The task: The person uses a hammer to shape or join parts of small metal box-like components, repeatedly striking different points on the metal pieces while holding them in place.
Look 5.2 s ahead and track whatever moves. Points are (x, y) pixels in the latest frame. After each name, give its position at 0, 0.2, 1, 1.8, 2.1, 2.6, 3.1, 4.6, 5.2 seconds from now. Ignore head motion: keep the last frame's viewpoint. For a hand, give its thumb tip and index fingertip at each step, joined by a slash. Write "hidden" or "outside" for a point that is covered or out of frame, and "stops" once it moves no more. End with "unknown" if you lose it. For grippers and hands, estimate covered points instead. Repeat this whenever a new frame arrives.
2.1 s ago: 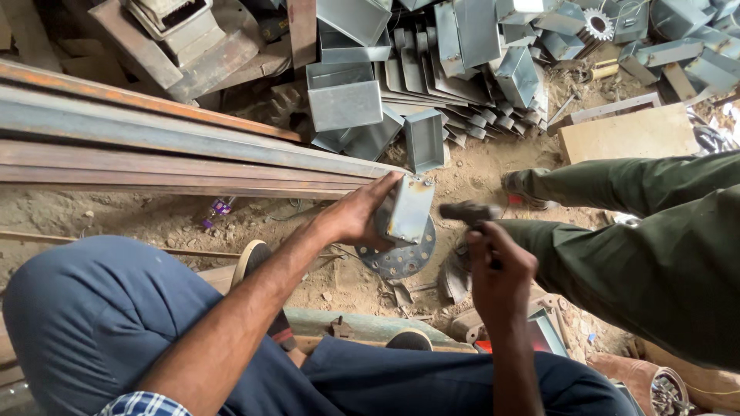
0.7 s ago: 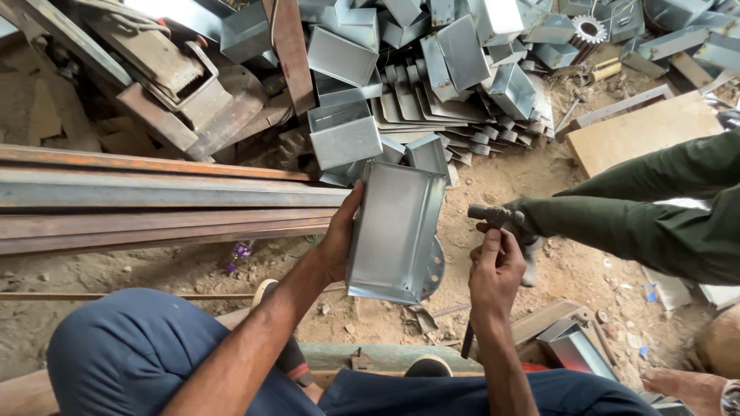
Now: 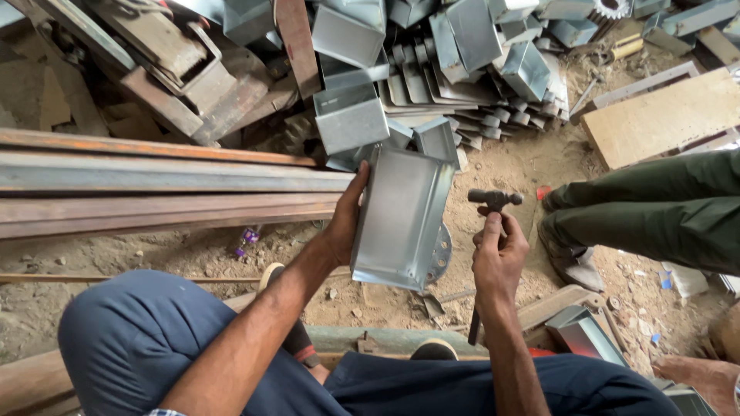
ball-peen hammer: (489, 237) (488, 237) (471, 265) (458, 256) (451, 259) (445, 282) (453, 283) (471, 239) (469, 240)
open rectangular sheet-metal box: (400, 217) (402, 215) (403, 221) (395, 221) (397, 217) (402, 215) (405, 208) (418, 199) (420, 207)
left hand: (363, 168)/(406, 185) (360, 167)/(407, 182) (393, 262)/(415, 185) (383, 256)/(402, 186) (389, 256)/(408, 183) (390, 252)/(406, 180) (390, 246)/(403, 177) (429, 244)/(426, 174) (429, 245)/(427, 181)
right hand: (492, 216)/(479, 213) (490, 214)/(477, 210) (440, 247)/(443, 239) (436, 240)/(437, 241) (429, 245)/(432, 243) (428, 259)/(428, 256) (432, 270)/(429, 256) (454, 220)/(457, 214) (459, 218)/(456, 226)

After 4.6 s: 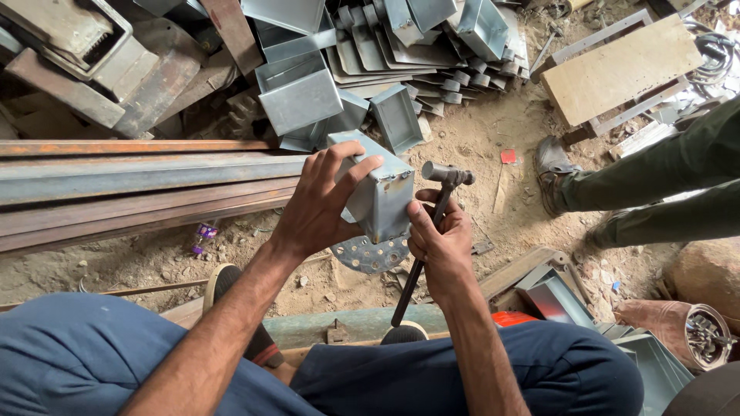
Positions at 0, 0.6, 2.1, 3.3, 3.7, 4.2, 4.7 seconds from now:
ball-peen hammer: (432, 225) (431, 227) (426, 241) (429, 235) (432, 235) (426, 236) (422, 250)
open rectangular sheet-metal box: (372, 185) (373, 194) (337, 212) (310, 220) (318, 190) (306, 186) (310, 169)
left hand: (388, 234)/(377, 157) (389, 235)/(379, 165) (365, 212)/(388, 176) (388, 239)/(361, 155) (329, 167)/(332, 158) (311, 157)/(333, 160) (346, 183)/(339, 161)
right hand: (413, 206)/(417, 198) (419, 204)/(417, 211) (422, 205)/(407, 228) (454, 201)/(421, 214) (444, 194)/(427, 204) (428, 195)/(418, 206) (428, 205)/(419, 214)

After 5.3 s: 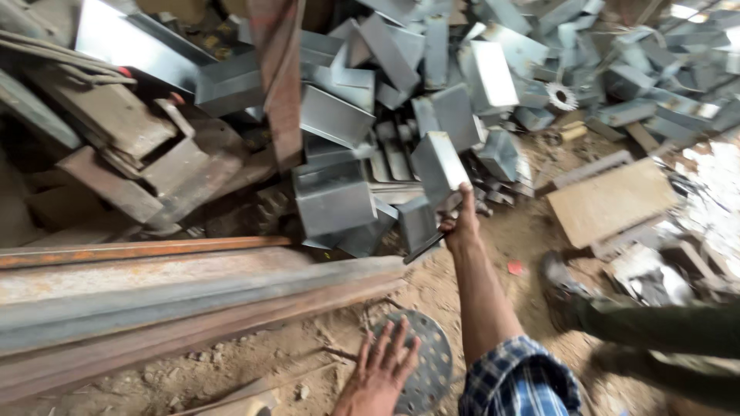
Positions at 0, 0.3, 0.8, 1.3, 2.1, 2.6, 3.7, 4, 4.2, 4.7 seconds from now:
ball-peen hammer: (445, 231) (429, 199) (441, 197) (374, 125) (461, 182) (465, 367) (450, 348) (472, 342) (443, 350) (466, 357)
open rectangular sheet-metal box: (439, 170) (433, 137) (398, 168) stops
open rectangular sheet-metal box: (336, 118) (336, 118) (336, 118) (336, 118) (394, 179) (423, 374) (371, 349) (365, 344) (366, 343) (392, 312)
left hand: (401, 394)/(413, 337) (424, 373)/(424, 354) (436, 371)/(435, 352) (434, 374)/(434, 357) (416, 395)/(401, 343) (421, 347)/(452, 353) (393, 335)/(364, 323) (387, 330)/(358, 314) (390, 325)/(364, 314) (411, 328)/(368, 257)
right hand: (465, 186)/(456, 203) (456, 154)/(439, 168) (441, 170)/(440, 177) (352, 136)/(373, 118) (422, 173)/(433, 167) (435, 355)/(440, 349) (437, 331)/(428, 318) (465, 337)/(465, 314) (434, 337)/(437, 321) (477, 333)/(467, 315)

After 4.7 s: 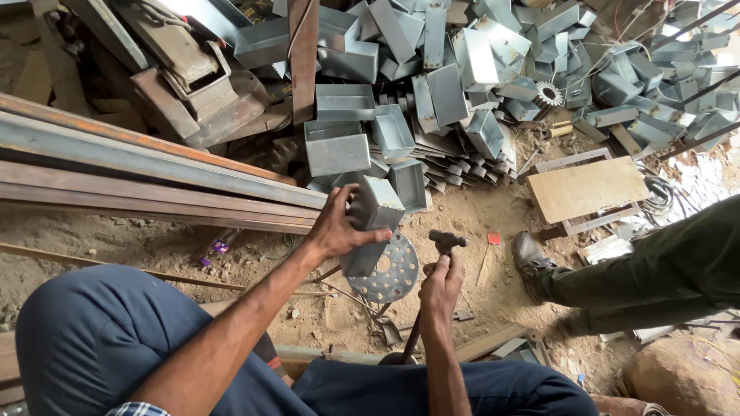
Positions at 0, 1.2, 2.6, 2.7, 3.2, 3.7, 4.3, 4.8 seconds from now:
ball-peen hammer: (435, 281) (424, 261) (430, 299) (431, 297) (429, 283) stops
open rectangular sheet-metal box: (372, 223) (380, 208) (374, 228) (373, 228) (376, 245) (372, 257) stops
left hand: (387, 240)/(359, 189) (392, 244)/(360, 178) (376, 202)/(380, 195) (353, 189)/(383, 207) (356, 187)/(410, 210) (364, 199)/(402, 226) (361, 203)/(393, 227) (362, 201)/(395, 226)
right hand: (445, 259)/(440, 246) (408, 256)/(409, 238) (455, 263)/(444, 271) (453, 264)/(441, 268) (442, 255)/(430, 248) (434, 255)/(431, 252) stops

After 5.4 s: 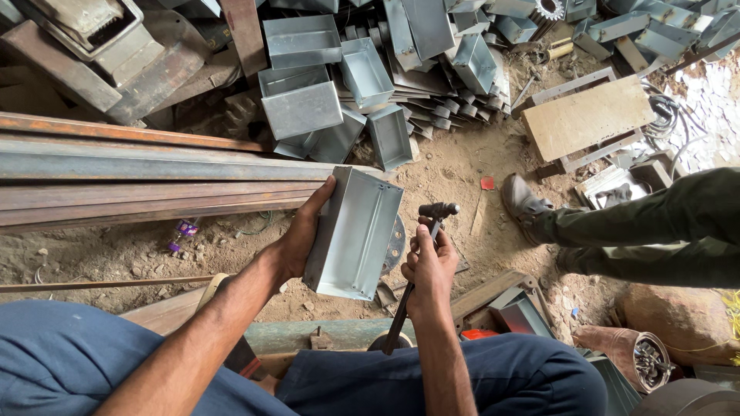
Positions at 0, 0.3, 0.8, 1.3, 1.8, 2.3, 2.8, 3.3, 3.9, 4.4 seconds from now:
ball-peen hammer: (421, 258) (420, 259) (421, 258) (428, 255) (431, 252) (445, 245) (440, 249) (430, 244) (423, 255) (423, 256)
open rectangular sheet-metal box: (354, 233) (353, 235) (354, 234) (353, 245) (351, 259) (363, 243) (393, 199) (386, 208) stops
left hand: (329, 182)/(369, 202) (329, 182)/(369, 202) (330, 183)/(368, 204) (347, 196)/(376, 224) (358, 213)/(373, 239) (329, 170)/(365, 205) (396, 223)/(389, 115) (382, 232)/(404, 160) (375, 237)/(404, 169) (371, 240)/(402, 171)
right hand: (421, 228)/(417, 224) (421, 229)/(417, 223) (419, 229)/(415, 230) (389, 232)/(421, 224) (392, 230)/(422, 226) (414, 221)/(432, 225) (418, 224)/(436, 226) (427, 228)/(422, 228) (407, 235)/(409, 240) (400, 237)/(406, 240)

